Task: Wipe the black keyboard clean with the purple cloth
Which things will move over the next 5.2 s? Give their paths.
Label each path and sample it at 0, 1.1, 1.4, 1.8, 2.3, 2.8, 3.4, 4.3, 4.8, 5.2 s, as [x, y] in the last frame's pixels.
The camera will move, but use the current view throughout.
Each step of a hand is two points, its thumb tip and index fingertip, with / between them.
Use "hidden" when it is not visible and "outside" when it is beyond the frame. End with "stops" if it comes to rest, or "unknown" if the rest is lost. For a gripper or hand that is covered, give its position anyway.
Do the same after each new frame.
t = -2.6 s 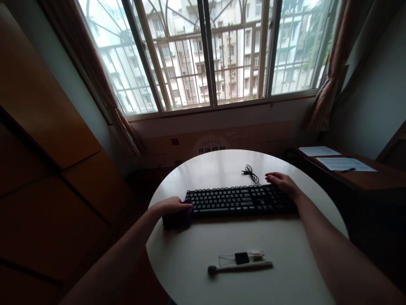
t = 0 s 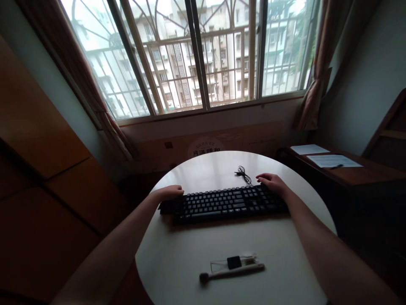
purple cloth: [172, 206] [175, 204] [177, 200] [178, 199] [178, 197] [192, 200] [192, 201] [193, 198] [194, 199] [203, 195]
left hand: [182, 194]/[181, 195] [186, 197]/[184, 198] [184, 196]/[185, 194] [184, 196]/[188, 194] [186, 189]/[189, 190] [204, 193]/[204, 192] [203, 194]/[202, 192] [200, 193]/[204, 192] [202, 193]/[204, 192] [211, 188]/[213, 187]

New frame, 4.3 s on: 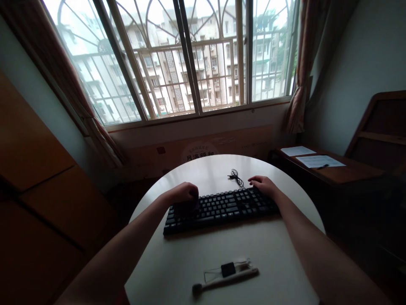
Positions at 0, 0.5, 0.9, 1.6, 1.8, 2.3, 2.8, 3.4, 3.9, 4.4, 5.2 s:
purple cloth: [186, 205] [187, 206] [196, 201] [205, 202] [205, 201] [207, 202] [200, 187] [164, 217] [168, 217] stops
left hand: [193, 199]/[197, 198] [195, 199]/[197, 198] [203, 193]/[206, 193] [216, 196]/[216, 195] [212, 197]/[217, 195] [214, 194]/[215, 194] [203, 176]/[202, 177] [168, 215]/[166, 218] [175, 228]/[177, 223] [176, 229]/[181, 220] [175, 226]/[177, 223]

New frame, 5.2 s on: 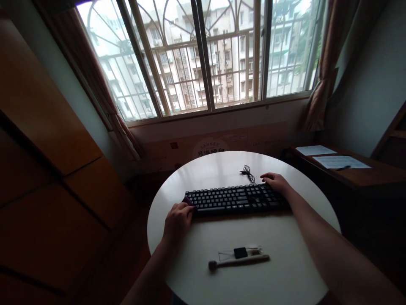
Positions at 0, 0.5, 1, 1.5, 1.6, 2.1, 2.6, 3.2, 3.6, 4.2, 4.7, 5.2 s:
left hand: [192, 210]/[194, 208] [200, 214]/[202, 205] [198, 214]/[201, 206] [199, 211]/[203, 206] [201, 210]/[204, 205] [204, 211]/[209, 207] [206, 211]/[209, 208] [207, 212]/[211, 208] stops

